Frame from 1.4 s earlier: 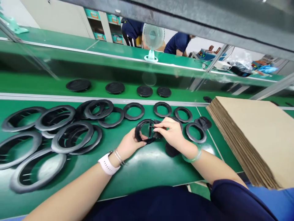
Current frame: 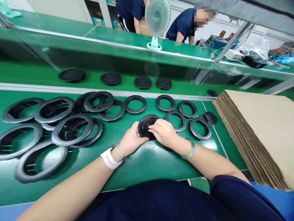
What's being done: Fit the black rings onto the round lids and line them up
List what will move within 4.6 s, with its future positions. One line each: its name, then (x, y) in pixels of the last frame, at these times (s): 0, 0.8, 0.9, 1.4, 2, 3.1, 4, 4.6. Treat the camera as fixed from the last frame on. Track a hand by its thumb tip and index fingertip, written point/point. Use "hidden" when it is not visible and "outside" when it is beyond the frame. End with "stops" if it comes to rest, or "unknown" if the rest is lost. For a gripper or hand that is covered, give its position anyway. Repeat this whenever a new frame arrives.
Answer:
small black ring: (149, 127) (149, 127) (150, 127) (151, 130) (150, 130) (170, 105) (175, 84) (175, 84)
round black lid: (149, 128) (149, 127) (150, 127) (151, 130) (150, 130) (170, 104) (175, 83) (175, 83)
small black ring: (135, 104) (135, 104) (135, 104) (135, 104) (135, 104) (143, 119) (151, 125) (150, 122)
round black lid: (212, 93) (212, 93) (212, 93) (212, 93) (212, 93) (212, 93) (202, 92) (188, 85)
left hand: (151, 139)/(145, 127) (151, 139)/(144, 126) (152, 139)/(145, 125) (150, 132)/(146, 125) (149, 131)/(145, 125) (143, 129)/(146, 127) (151, 132)/(147, 127) (150, 130)/(145, 125)
right hand: (150, 129)/(149, 129) (154, 124)/(151, 117) (157, 120)/(155, 113) (154, 123)/(156, 123) (150, 132)/(152, 121) (180, 100)/(176, 102) (203, 94)/(200, 90) (190, 87)/(188, 86)

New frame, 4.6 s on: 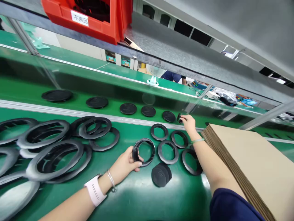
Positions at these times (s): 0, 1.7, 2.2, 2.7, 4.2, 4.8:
small black ring: (144, 152) hidden (140, 155) stops
round black lid: (180, 118) (145, 155) (144, 156) (143, 156) (141, 157) (141, 158)
right hand: (181, 119)/(180, 118) (144, 157)/(140, 157) (143, 157)/(140, 157) (142, 157)/(138, 152) (140, 159)/(144, 148) (140, 160)/(145, 149)

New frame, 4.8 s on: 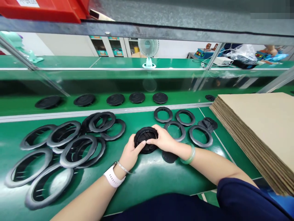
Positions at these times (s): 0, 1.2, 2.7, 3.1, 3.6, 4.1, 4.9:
small black ring: (146, 140) (170, 110) (169, 95) stops
round black lid: (146, 140) (170, 109) (169, 94) stops
small black ring: (163, 115) (141, 133) (150, 124) (151, 128) stops
round black lid: (210, 98) (210, 98) (192, 98) (159, 122) (151, 129) stops
left hand: (144, 140)/(142, 137) (152, 139)/(149, 132) (152, 134)/(148, 129) (152, 138)/(147, 130) (153, 139)/(147, 129) stops
right hand: (146, 142)/(149, 132) (173, 107)/(172, 107) (193, 96)/(193, 97) (161, 119)/(160, 119) (153, 130)/(150, 130) (153, 130)/(151, 129) (152, 129)/(148, 126)

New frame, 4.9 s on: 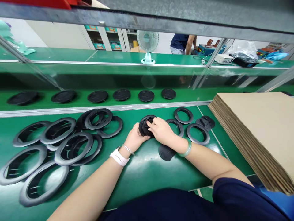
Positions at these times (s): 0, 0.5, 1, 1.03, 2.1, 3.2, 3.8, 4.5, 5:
small black ring: (149, 126) (147, 129) (147, 129) (148, 129) (152, 130) (163, 114) (180, 93) (176, 97) (176, 97)
round black lid: (149, 126) (148, 129) (148, 129) (148, 129) (152, 130) (163, 113) (180, 93) (176, 96) (176, 96)
small black ring: (174, 129) (174, 129) (174, 129) (174, 129) (174, 129) (174, 129) (150, 124) (152, 124) (149, 123)
round black lid: (167, 151) (167, 151) (167, 151) (167, 151) (167, 151) (167, 151) (167, 151) (164, 150) (162, 142)
left hand: (151, 137)/(144, 127) (151, 132)/(146, 125) (148, 128)/(145, 126) (148, 128)/(145, 126) (148, 129)/(145, 126) (153, 143)/(169, 136) (149, 127)/(150, 127) (151, 128)/(148, 126) (150, 131)/(145, 126)
right hand: (150, 127)/(146, 124) (153, 122)/(155, 120) (150, 130)/(152, 120) (150, 130)/(152, 120) (151, 130)/(153, 121) (164, 111)/(165, 110) (180, 98)/(179, 93) (165, 154)/(159, 146) (161, 145)/(160, 141)

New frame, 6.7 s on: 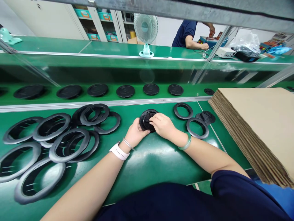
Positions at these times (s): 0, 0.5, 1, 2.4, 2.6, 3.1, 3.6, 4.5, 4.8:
small black ring: (150, 120) (150, 121) (150, 121) (147, 126) (145, 126) (148, 125) (178, 82) (178, 85) (178, 85)
round black lid: (150, 121) (150, 121) (150, 121) (147, 126) (146, 126) (148, 125) (178, 81) (178, 85) (178, 85)
small black ring: (183, 110) (183, 110) (183, 110) (183, 110) (183, 110) (183, 110) (183, 110) (149, 125) (152, 127)
round black lid: (209, 91) (209, 91) (209, 91) (209, 91) (209, 91) (209, 91) (209, 91) (209, 91) (199, 85)
left hand: (151, 132)/(145, 123) (151, 132)/(144, 123) (152, 132)/(145, 122) (147, 124)/(144, 121) (147, 124)/(145, 121) (148, 124)/(145, 121) (145, 121)/(146, 119) (156, 139)/(158, 123) (151, 134)/(156, 123)
right hand: (151, 122)/(149, 122) (151, 122)/(150, 123) (152, 122)/(146, 117) (148, 126)/(150, 117) (148, 126)/(151, 118) (149, 126)/(151, 118) (175, 90)/(177, 84) (193, 93)/(192, 89) (199, 93)/(198, 90)

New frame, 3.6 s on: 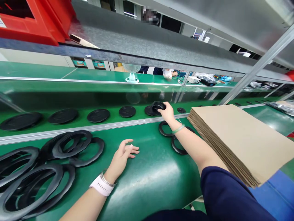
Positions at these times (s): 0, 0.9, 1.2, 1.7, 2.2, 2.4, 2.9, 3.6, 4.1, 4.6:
small black ring: (167, 129) (136, 148) (139, 150) (136, 147) (138, 149) (137, 147) (136, 147) (137, 146) (137, 146) (135, 144)
round black lid: (181, 110) (181, 110) (176, 110) (164, 109) (132, 145) (133, 147) (136, 145) stops
left hand: (132, 144)/(133, 142) (144, 162)/(145, 145) (139, 158)/(143, 145) (129, 142)/(134, 141) (137, 157)/(137, 146) (138, 158)/(136, 147) (138, 158)/(133, 147) (139, 158)/(133, 148) (139, 157)/(132, 148) (138, 156)/(132, 146)
right hand: (158, 111)/(160, 106) (175, 112)/(173, 109) (180, 112)/(178, 110) (169, 108)/(169, 108) (139, 141)/(138, 141) (138, 145)/(138, 145) (138, 147)/(137, 147) (138, 147)/(136, 147) (138, 147)/(134, 143) (138, 144)/(134, 139)

